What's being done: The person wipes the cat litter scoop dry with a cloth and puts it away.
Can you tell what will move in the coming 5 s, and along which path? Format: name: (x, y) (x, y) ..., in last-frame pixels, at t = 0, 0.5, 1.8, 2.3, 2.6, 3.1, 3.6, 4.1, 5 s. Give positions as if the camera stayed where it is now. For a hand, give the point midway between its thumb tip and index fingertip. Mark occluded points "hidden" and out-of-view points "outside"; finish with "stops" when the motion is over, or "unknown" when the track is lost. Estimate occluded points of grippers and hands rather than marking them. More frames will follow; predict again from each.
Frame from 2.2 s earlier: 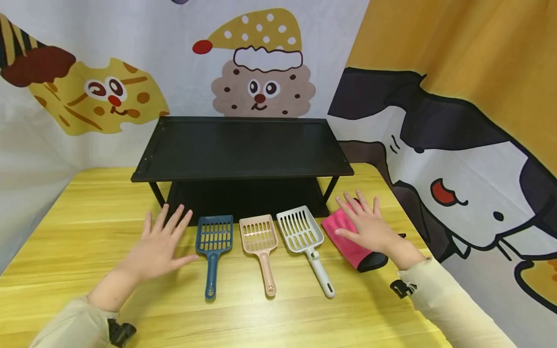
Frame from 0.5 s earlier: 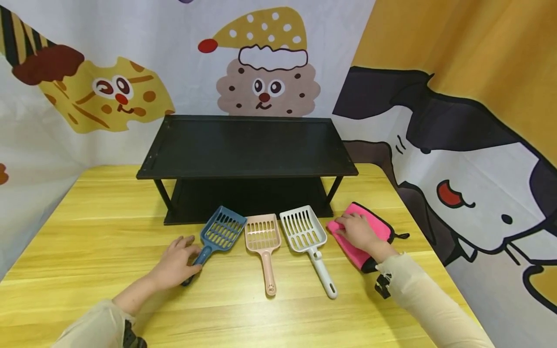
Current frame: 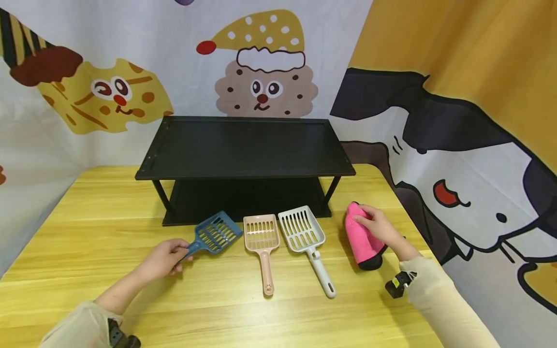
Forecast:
blue litter scoop: (210, 239) (211, 231) (240, 224) (252, 225) (256, 226) (249, 220) (253, 225) (253, 222) (255, 241)
pink cloth with black trim: (364, 237) (363, 231) (342, 226) (302, 228) (295, 233) (287, 228) (288, 234) (289, 234) (287, 238)
left hand: (190, 253) (188, 244) (215, 230) (229, 230) (236, 229) (237, 226) (234, 227) (230, 224) (235, 235)
right hand: (356, 213) (371, 204) (357, 191) (311, 193) (283, 201) (260, 228) (268, 230) (276, 225) (260, 216)

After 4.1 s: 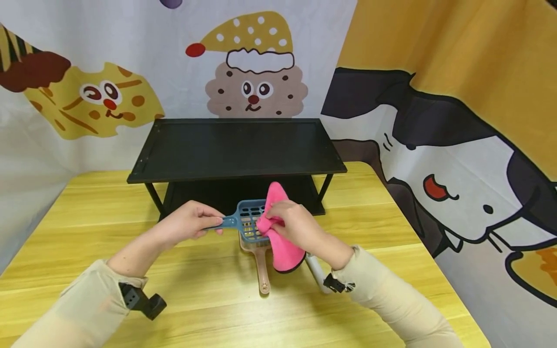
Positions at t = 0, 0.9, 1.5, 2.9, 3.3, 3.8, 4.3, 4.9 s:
blue litter scoop: (246, 221) (248, 240) (246, 233) (227, 209) (232, 237) (239, 236) (237, 227) (231, 225)
pink cloth with black trim: (281, 231) (278, 235) (290, 237) (270, 230) (267, 213) (251, 215) (245, 205) (248, 205)
left hand: (224, 224) (229, 235) (220, 235) (200, 225) (200, 236) (208, 232) (206, 226) (200, 225)
right hand: (269, 223) (253, 216) (266, 214) (276, 201) (270, 195) (251, 202) (250, 188) (252, 184)

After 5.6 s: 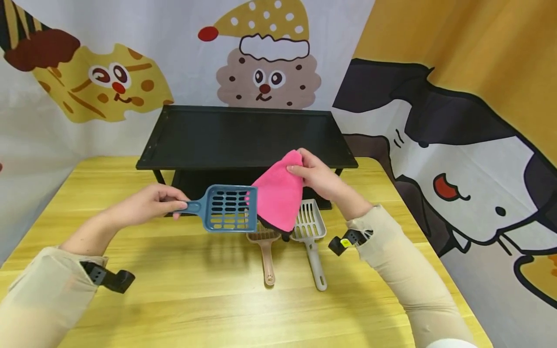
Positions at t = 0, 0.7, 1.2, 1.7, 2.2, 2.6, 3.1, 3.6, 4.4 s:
blue litter scoop: (221, 208) (209, 169) (183, 146) (181, 143) (182, 141) (184, 131) stops
peach litter scoop: (265, 240) (265, 240) (265, 240) (265, 240) (265, 240) (265, 240) (265, 240) (265, 240) (252, 231)
pink cloth with black trim: (278, 194) (311, 190) (311, 195) (310, 197) stops
left hand: (188, 210) (176, 182) (165, 162) (169, 169) (173, 185) (179, 173) (207, 198) (248, 254) (252, 254)
right hand: (289, 165) (327, 160) (326, 164) (324, 166) (325, 168) (326, 169) (328, 170) (327, 172) (322, 173)

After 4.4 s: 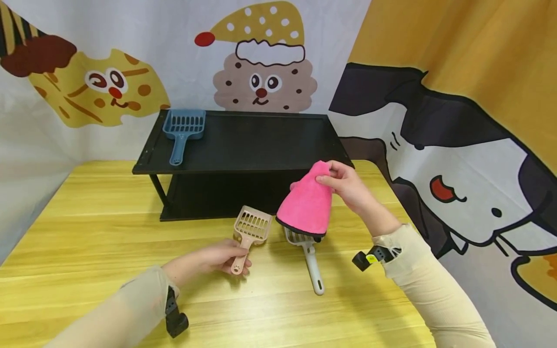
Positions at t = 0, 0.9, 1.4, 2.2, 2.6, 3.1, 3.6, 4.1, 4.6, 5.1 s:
peach litter scoop: (249, 234) (240, 224) (232, 217) (241, 213) (234, 212) (246, 228) (241, 223) (224, 207) (232, 197) (227, 202)
pink cloth with black trim: (307, 204) (275, 221) (262, 225) (281, 222) (288, 220) (269, 222) (282, 225) (277, 220) (253, 234) (264, 223)
left hand: (249, 257) (223, 229) (224, 222) (221, 219) (212, 219) (225, 228) (217, 225) (202, 224) (213, 217) (205, 218)
right hand: (319, 176) (268, 191) (247, 214) (261, 210) (274, 195) (251, 201) (266, 198) (276, 196) (254, 206) (270, 194)

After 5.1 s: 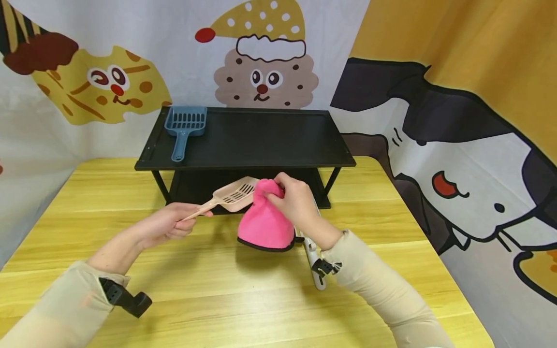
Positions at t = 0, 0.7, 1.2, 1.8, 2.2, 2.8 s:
peach litter scoop: (228, 198) (235, 235) (240, 228) (243, 221) (238, 221) (230, 216)
white litter scoop: (309, 244) (306, 236) (304, 230) stops
pink cloth with black trim: (265, 219) (269, 211) (256, 211) (252, 199) (255, 200) (279, 203)
left hand: (206, 214) (202, 237) (211, 227) (216, 219) (212, 222) (203, 219)
right hand: (271, 191) (266, 193) (258, 198) (258, 186) (260, 186) (286, 176)

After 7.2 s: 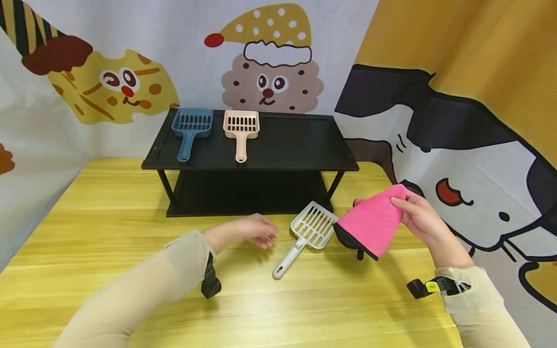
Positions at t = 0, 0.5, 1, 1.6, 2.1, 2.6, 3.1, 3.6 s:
white litter scoop: (308, 233) (309, 234) (299, 235) (278, 226) (279, 224) (278, 225) (273, 229) (281, 231)
pink cloth with black trim: hidden hidden hidden (310, 232) (306, 247) (328, 243) (327, 221) (306, 230)
left hand: (279, 234) (291, 260) (279, 247) (253, 228) (254, 227) (248, 224) (241, 227) (254, 226)

